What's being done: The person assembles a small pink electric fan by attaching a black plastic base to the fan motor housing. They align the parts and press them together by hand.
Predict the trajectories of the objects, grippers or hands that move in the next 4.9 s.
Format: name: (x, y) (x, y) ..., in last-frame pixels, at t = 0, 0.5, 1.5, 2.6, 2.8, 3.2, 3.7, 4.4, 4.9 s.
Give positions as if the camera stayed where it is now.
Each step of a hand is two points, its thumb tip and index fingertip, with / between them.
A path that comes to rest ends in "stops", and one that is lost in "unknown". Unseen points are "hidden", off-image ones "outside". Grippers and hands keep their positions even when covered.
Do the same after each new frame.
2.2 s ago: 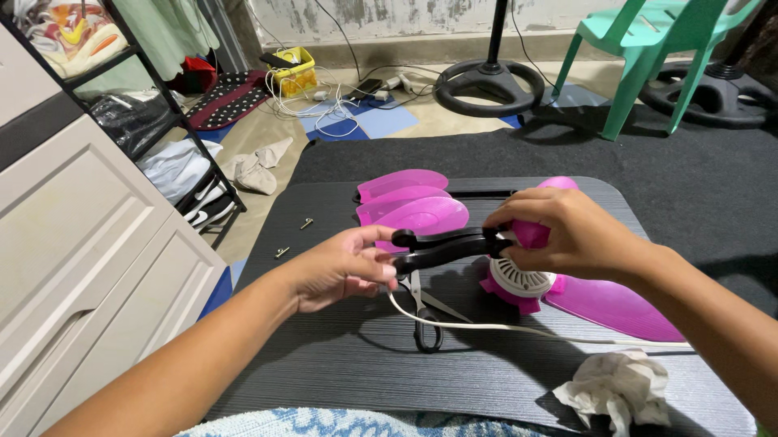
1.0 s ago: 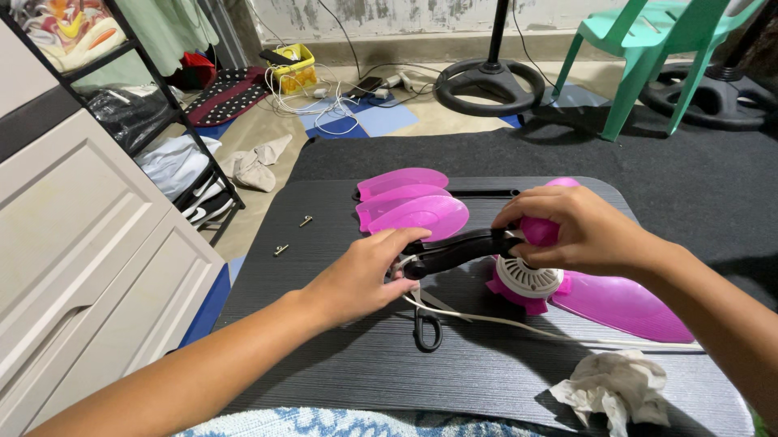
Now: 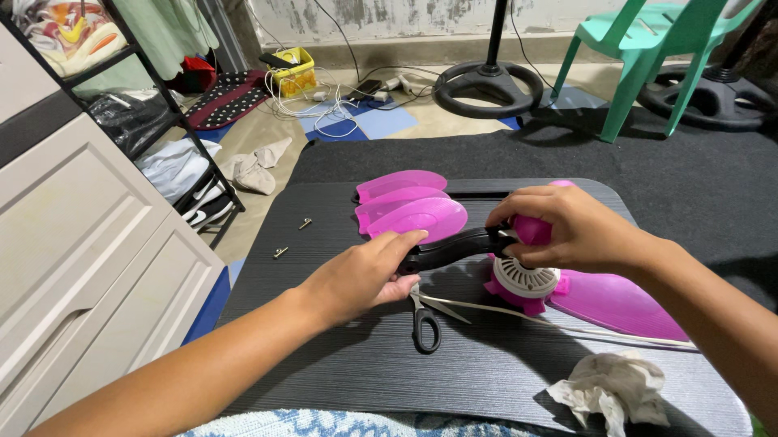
left hand: (416, 282)/(421, 233) (419, 284)/(419, 244) (464, 232)/(467, 264) (472, 271)/(466, 242) (474, 267)/(467, 238) (464, 272)/(468, 238) (474, 266)/(469, 236) (471, 269)/(470, 251) (470, 274)/(468, 252)
right hand: (517, 261)/(486, 223) (515, 261)/(484, 224) (515, 265)/(486, 232) (508, 272)/(485, 229) (512, 274)/(487, 210) (507, 277)/(480, 231) (505, 272)/(477, 231) (502, 274)/(475, 232) (502, 274)/(479, 238)

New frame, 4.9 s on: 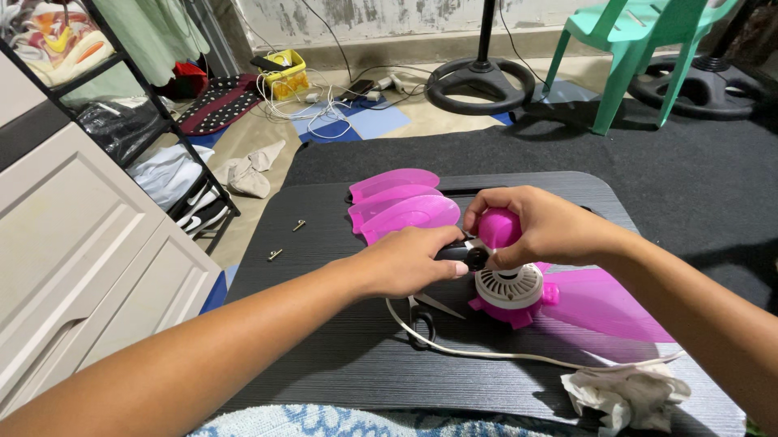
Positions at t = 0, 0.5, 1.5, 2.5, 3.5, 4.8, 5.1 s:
black plastic fan base arm: (440, 254) (435, 251) (433, 256) (441, 244) (438, 249) (453, 243) (458, 242)
left hand: (460, 271)/(459, 249) (459, 268)/(464, 245) (430, 285)/(432, 246) (405, 263)/(409, 227) (396, 274)/(390, 241) (462, 258)/(446, 242) (460, 257)/(454, 237)
right hand: (491, 270)/(467, 235) (482, 268)/(466, 232) (477, 276)/(459, 236) (491, 264)/(473, 222) (492, 266)/(467, 226) (492, 262)/(456, 217) (497, 266)/(465, 215)

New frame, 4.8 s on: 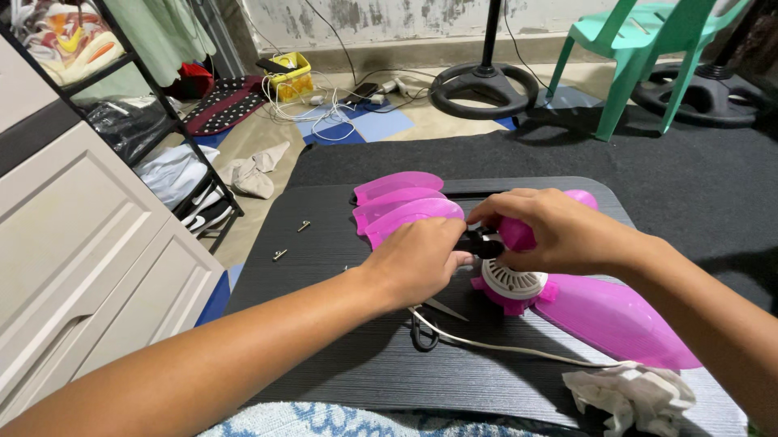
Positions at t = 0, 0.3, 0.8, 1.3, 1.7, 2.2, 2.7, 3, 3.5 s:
black plastic fan base arm: (463, 244) (468, 243) (457, 242) (448, 259) (444, 259) (442, 256) (443, 257) (449, 258) (455, 262)
pink and white fan motor housing with blades: (515, 271) (516, 269) (518, 264) (526, 259) (522, 257) (516, 260) (506, 261) (500, 267) (504, 272)
left hand: (472, 260)/(456, 243) (469, 258)/(464, 238) (471, 256)/(478, 231) (473, 268)/(473, 248) (470, 264)/(469, 252) (464, 262)/(454, 255) (460, 263)/(447, 251) (468, 268)/(458, 246) (475, 277)/(461, 249)
right hand: (502, 264)/(467, 219) (506, 269)/(475, 217) (505, 267)/(497, 202) (495, 259)/(476, 195) (487, 258)/(467, 196) (485, 261)/(459, 199) (484, 267)/(459, 202) (494, 274)/(476, 200) (497, 281)/(475, 206)

